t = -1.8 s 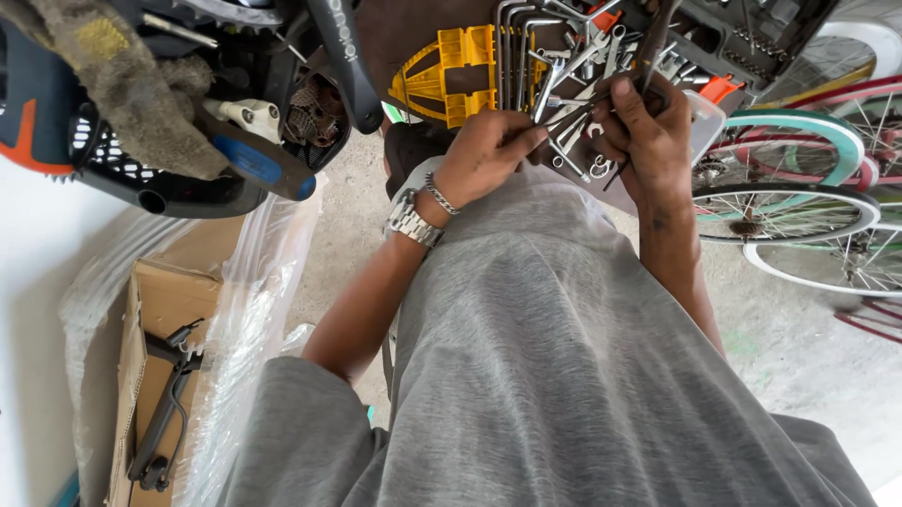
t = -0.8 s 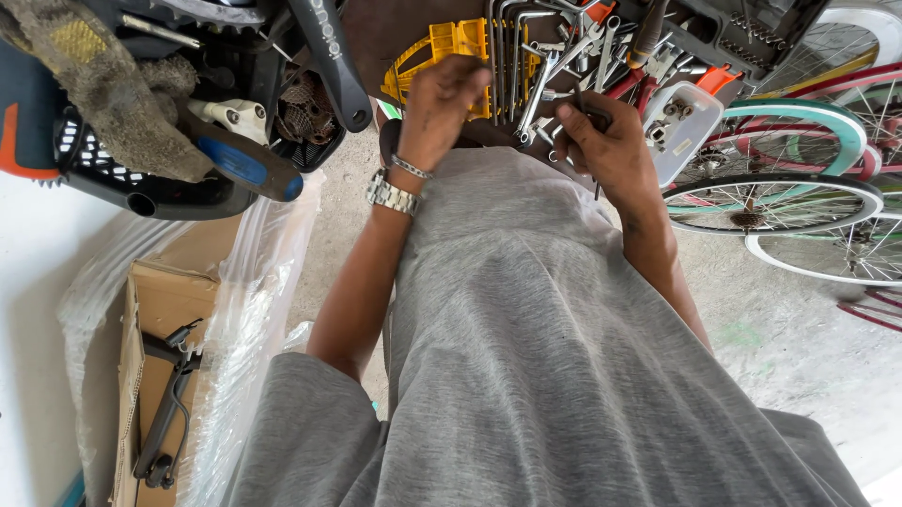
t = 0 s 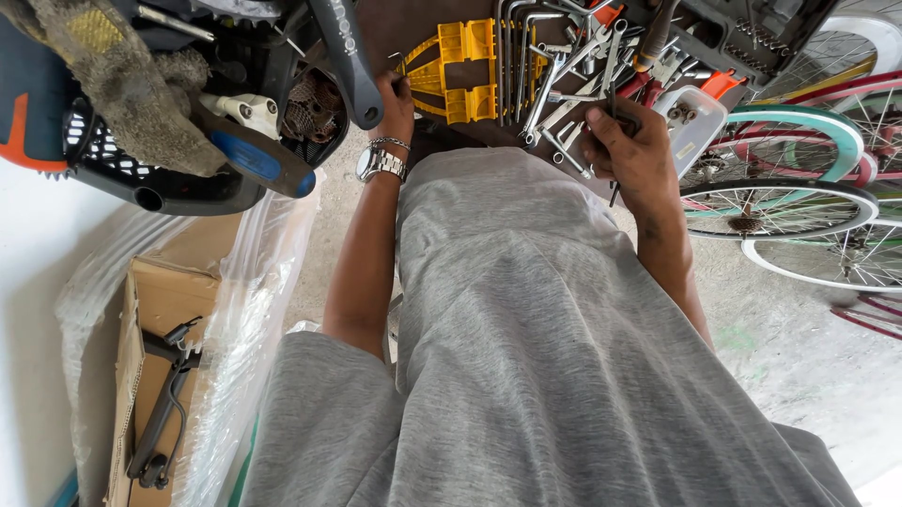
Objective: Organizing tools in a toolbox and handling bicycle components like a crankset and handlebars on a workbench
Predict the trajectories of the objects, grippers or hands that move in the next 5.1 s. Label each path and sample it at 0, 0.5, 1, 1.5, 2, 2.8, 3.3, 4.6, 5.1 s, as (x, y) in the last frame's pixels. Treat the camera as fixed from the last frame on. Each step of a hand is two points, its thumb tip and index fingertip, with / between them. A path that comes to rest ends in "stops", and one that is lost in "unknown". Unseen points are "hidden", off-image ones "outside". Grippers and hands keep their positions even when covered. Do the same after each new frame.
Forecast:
left hand: (404, 77)/(396, 77) (403, 78)/(397, 73) (407, 72)/(388, 67) (410, 74)/(384, 59) (402, 81)/(400, 82) (381, 62)/(377, 78) (411, 73)/(370, 52) (405, 64)/(398, 61) (404, 44)/(392, 60)

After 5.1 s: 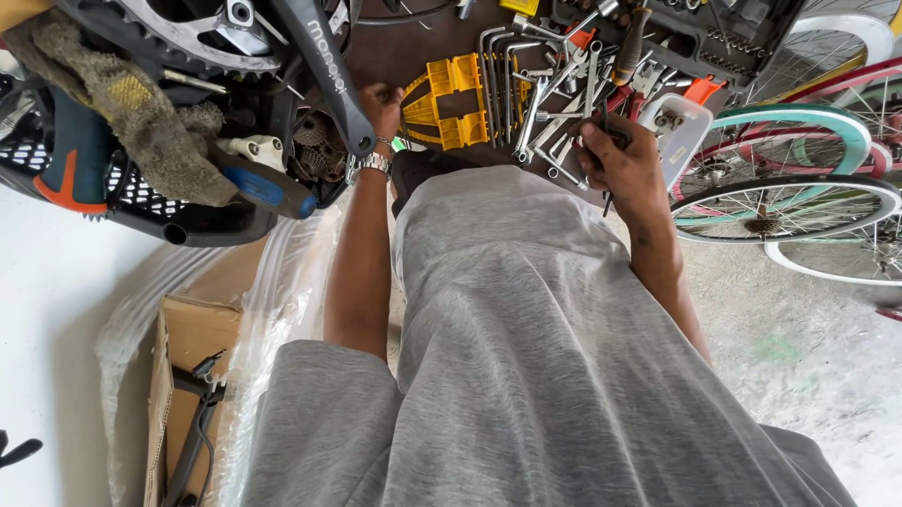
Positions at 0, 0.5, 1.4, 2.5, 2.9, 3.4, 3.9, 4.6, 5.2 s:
dark hex key: hidden hidden (588, 148) (464, 92) (428, 89) (398, 86) stops
left hand: (401, 86)/(392, 101) (389, 85)/(393, 80) (579, 156)/(563, 153) (478, 85)/(478, 86) (394, 85)/(373, 73) (411, 88)/(417, 83) (396, 79)/(400, 79) (395, 81)/(401, 82) (399, 88)/(405, 87)
right hand: (584, 125)/(573, 134) (584, 122)/(582, 135) (623, 89)/(584, 87) (613, 102)/(604, 117) (619, 98)/(611, 113) stops

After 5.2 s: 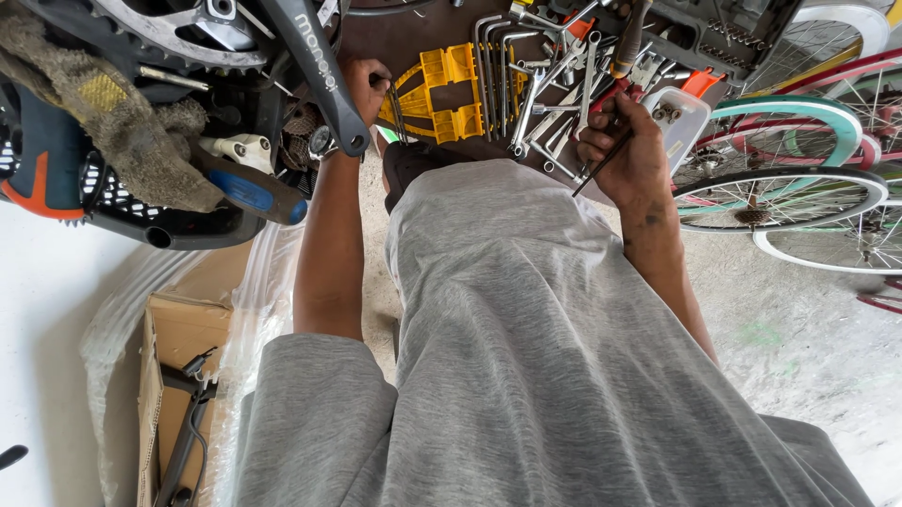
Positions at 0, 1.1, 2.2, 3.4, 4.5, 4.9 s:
dark hex key: (382, 82) (386, 106) (384, 103) (377, 98) (381, 116) (381, 116)
dark hex key: hidden hidden hidden (577, 149) (554, 137) (533, 139)
long thin dark hex key: (602, 163) (608, 161) (602, 151) (588, 162) (567, 161) (549, 166)
left hand: (387, 78)/(393, 77) (404, 96)/(345, 86) (409, 99)/(358, 84) (400, 93)/(354, 71) (559, 126)/(552, 127) (549, 143)/(542, 136)
right hand: (616, 96)/(612, 109) (626, 96)/(611, 105) (619, 87)/(603, 97) (612, 99)/(581, 91) (579, 100)/(546, 92) (544, 108)/(520, 103)

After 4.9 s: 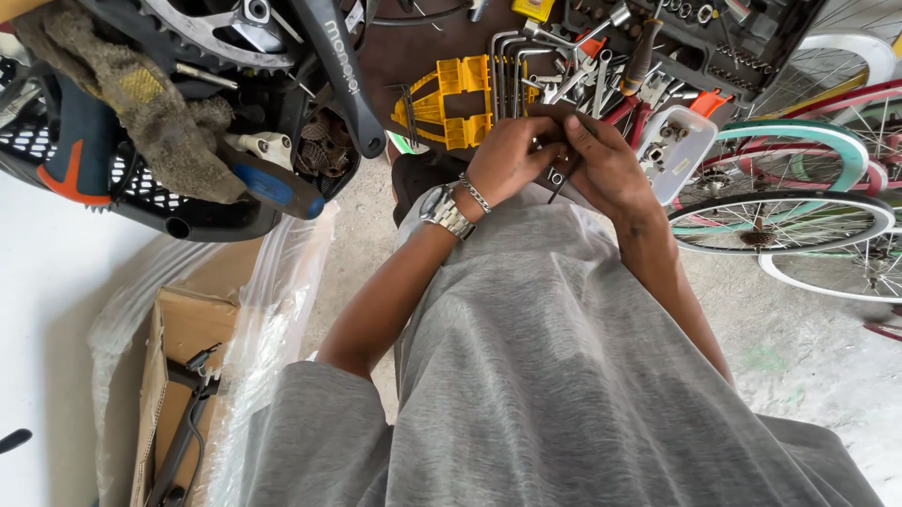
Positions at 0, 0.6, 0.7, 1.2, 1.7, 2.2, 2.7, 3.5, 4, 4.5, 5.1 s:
dark hex key: (552, 145) (407, 96) (406, 96) (406, 97) (412, 96) (411, 101) (409, 103) (408, 103) (406, 104) stops
long thin dark hex key: (568, 172) (594, 175) (594, 175) (592, 177) (592, 179) (589, 179) (592, 179) (591, 174) (590, 171) (585, 167) (585, 155)
left hand: (567, 150)/(561, 143) (423, 105)/(411, 117) (419, 105)/(406, 118) (417, 106)/(405, 111) (424, 107)/(412, 108) (428, 109)/(395, 120) (426, 114)/(414, 115) (428, 114)/(406, 126) (421, 112)/(400, 121) (424, 106)/(401, 97) (512, 135)/(496, 139)
right hand: (566, 114)/(541, 109) (597, 117)/(567, 114) (602, 117)/(571, 115) (600, 121)/(564, 116) (600, 123)/(567, 115) (598, 124)/(566, 117) (603, 124)/(568, 120) (602, 122)/(566, 118) (607, 117)/(570, 116) (592, 114)/(561, 113) (609, 106)/(562, 101)

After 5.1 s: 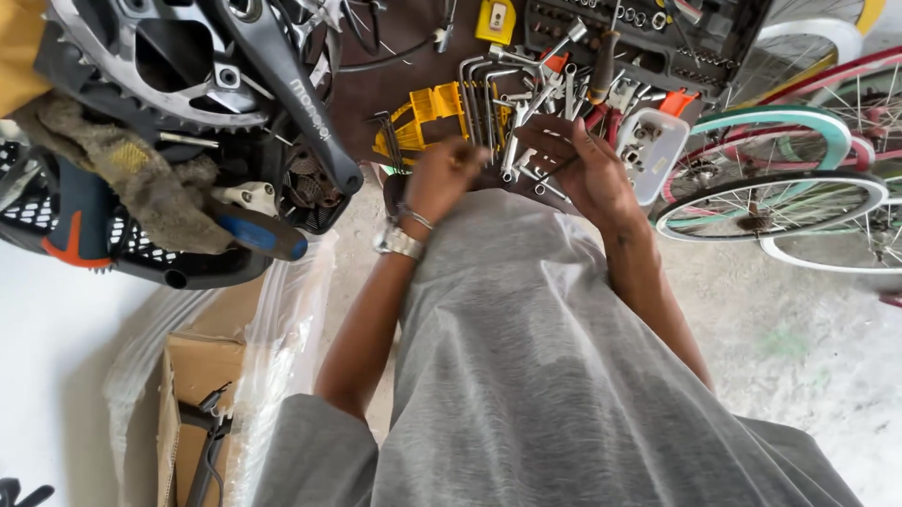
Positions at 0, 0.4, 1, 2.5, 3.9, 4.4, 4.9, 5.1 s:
long thin dark hex key: (562, 166) (519, 158) (391, 128) (387, 134) (370, 89) hidden hidden hidden
yellow hex key holder: (426, 121) (426, 121) (426, 121) (434, 128) (420, 100) (431, 99) stops
brown-handled screwdriver: (605, 62) (605, 62) (605, 62) (605, 62) (605, 62) (605, 62) (625, 61) (599, 133)
left hand: (494, 153)/(480, 157) (528, 171)/(524, 164) (402, 134)/(396, 124) (410, 143)/(369, 117) (387, 103)/(346, 80) (438, 128)/(417, 124) (557, 117)/(552, 72) (564, 129)/(605, 95)
right hand: (579, 119)/(536, 118) (510, 135)/(502, 122) (545, 146)/(533, 132) (586, 145)/(572, 138) (566, 165)/(562, 157) (627, 87)/(640, 88) (612, 69)/(614, 59) (621, 119)/(593, 103)

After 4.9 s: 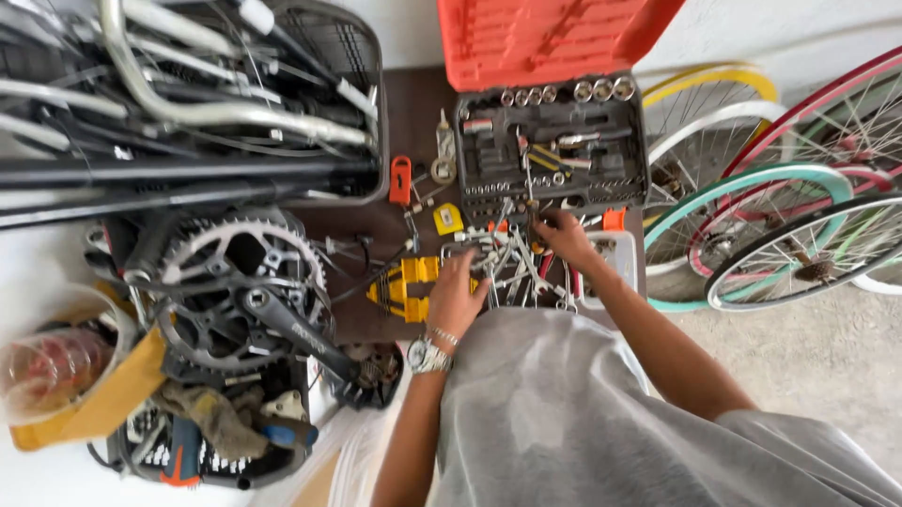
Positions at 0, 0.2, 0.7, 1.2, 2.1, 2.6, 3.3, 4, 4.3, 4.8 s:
brown-handled screwdriver: (536, 218) (522, 281) (381, 300) hidden hidden hidden hidden hidden hidden hidden
yellow and black screwdriver: (550, 161) (550, 161) (550, 161) (555, 162) (458, 211) (358, 308) (349, 299) (339, 289) stops
left hand: (489, 279)/(474, 252) (503, 283)/(518, 252) (391, 318)/(379, 320) (373, 294)/(354, 286) (472, 263)/(462, 249) (365, 345)/(362, 337) (352, 337)/(353, 338) (390, 371)/(385, 369) (333, 409)/(324, 418) (426, 300)/(406, 302)
right hand: (528, 227)/(532, 218) (529, 268)/(514, 259) (577, 174)/(584, 156) (594, 179)/(583, 161) (456, 260)/(459, 251) (522, 252)/(523, 246) (560, 255)/(556, 251) (558, 280)/(553, 275) (563, 288)/(555, 285) (575, 280)/(571, 276)

